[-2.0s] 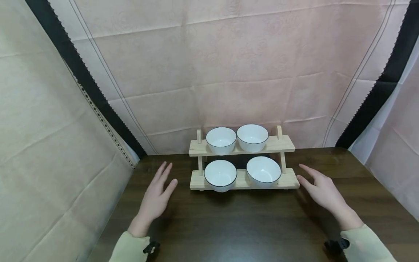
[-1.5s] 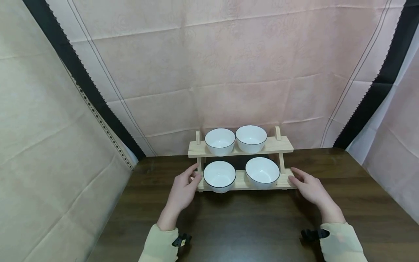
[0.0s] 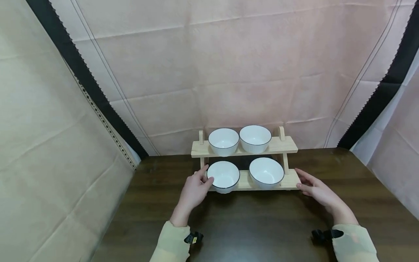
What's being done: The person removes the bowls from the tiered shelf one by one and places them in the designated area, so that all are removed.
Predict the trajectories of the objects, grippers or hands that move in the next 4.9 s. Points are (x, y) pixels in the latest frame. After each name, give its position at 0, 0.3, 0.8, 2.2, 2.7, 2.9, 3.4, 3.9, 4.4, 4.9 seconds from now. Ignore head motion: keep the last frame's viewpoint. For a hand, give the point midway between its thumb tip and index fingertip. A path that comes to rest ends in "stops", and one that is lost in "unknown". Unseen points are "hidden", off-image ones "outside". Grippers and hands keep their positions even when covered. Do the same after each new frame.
white bowl with dark rim: (223, 176) (224, 177) (223, 176) (224, 177) (225, 181) (229, 185) (252, 206) (274, 218) (288, 214) (294, 211)
left hand: (209, 171) (210, 171) (210, 171) (209, 173) (211, 175) (215, 178) (239, 193) (261, 204) (274, 200) (280, 196)

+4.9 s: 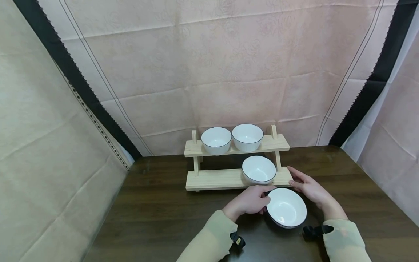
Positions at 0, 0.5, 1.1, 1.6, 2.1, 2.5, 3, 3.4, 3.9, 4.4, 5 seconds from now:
left hand: (272, 193) (273, 193) (275, 194) (276, 194) (272, 194) (259, 187) (243, 166) stops

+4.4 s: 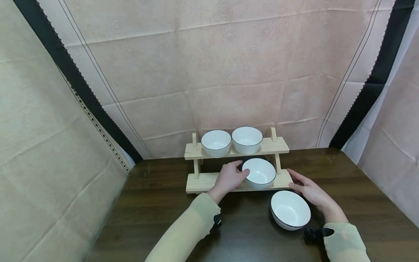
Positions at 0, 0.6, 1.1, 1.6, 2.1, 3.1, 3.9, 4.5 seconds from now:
white bowl with dark rim: (259, 174) (259, 174) (259, 174) (259, 174) (259, 174) (259, 176) (259, 183) (253, 202)
left hand: (244, 165) (245, 166) (245, 167) (244, 167) (244, 167) (245, 166) (244, 174) (240, 191)

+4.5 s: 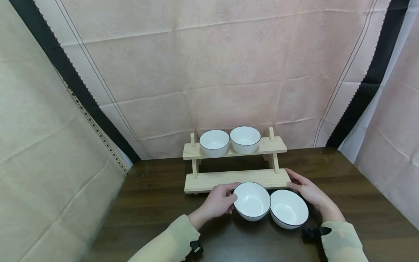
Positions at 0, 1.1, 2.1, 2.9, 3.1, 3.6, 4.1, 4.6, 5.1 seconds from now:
white bowl with dark rim: (251, 201) (251, 213) stops
left hand: (239, 190) (239, 199) (241, 198) (241, 198) (241, 198) (241, 198) (238, 194) (230, 184) (217, 170)

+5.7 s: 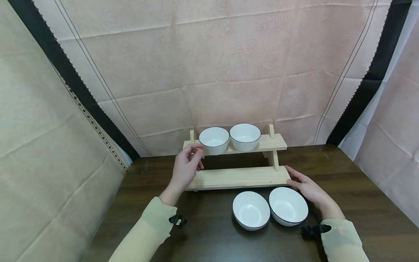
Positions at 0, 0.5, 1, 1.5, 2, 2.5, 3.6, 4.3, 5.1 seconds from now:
left hand: (201, 149) (196, 139) (196, 136) (197, 134) (203, 137) (202, 135) (201, 135) (199, 136) (198, 138)

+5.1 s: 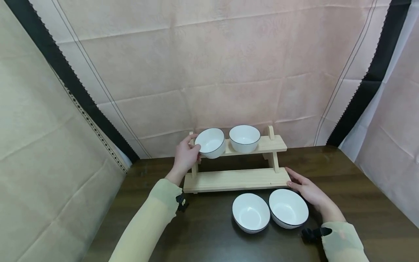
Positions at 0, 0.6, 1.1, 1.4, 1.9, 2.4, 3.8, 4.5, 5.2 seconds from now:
white bowl with dark rim: (210, 143) (211, 144) (214, 152) (215, 156) (215, 171) (215, 184) (212, 208) (214, 214) (214, 215)
left hand: (197, 140) (198, 142) (200, 146) (202, 151) (202, 164) (201, 175) (201, 197) (203, 202) (205, 202)

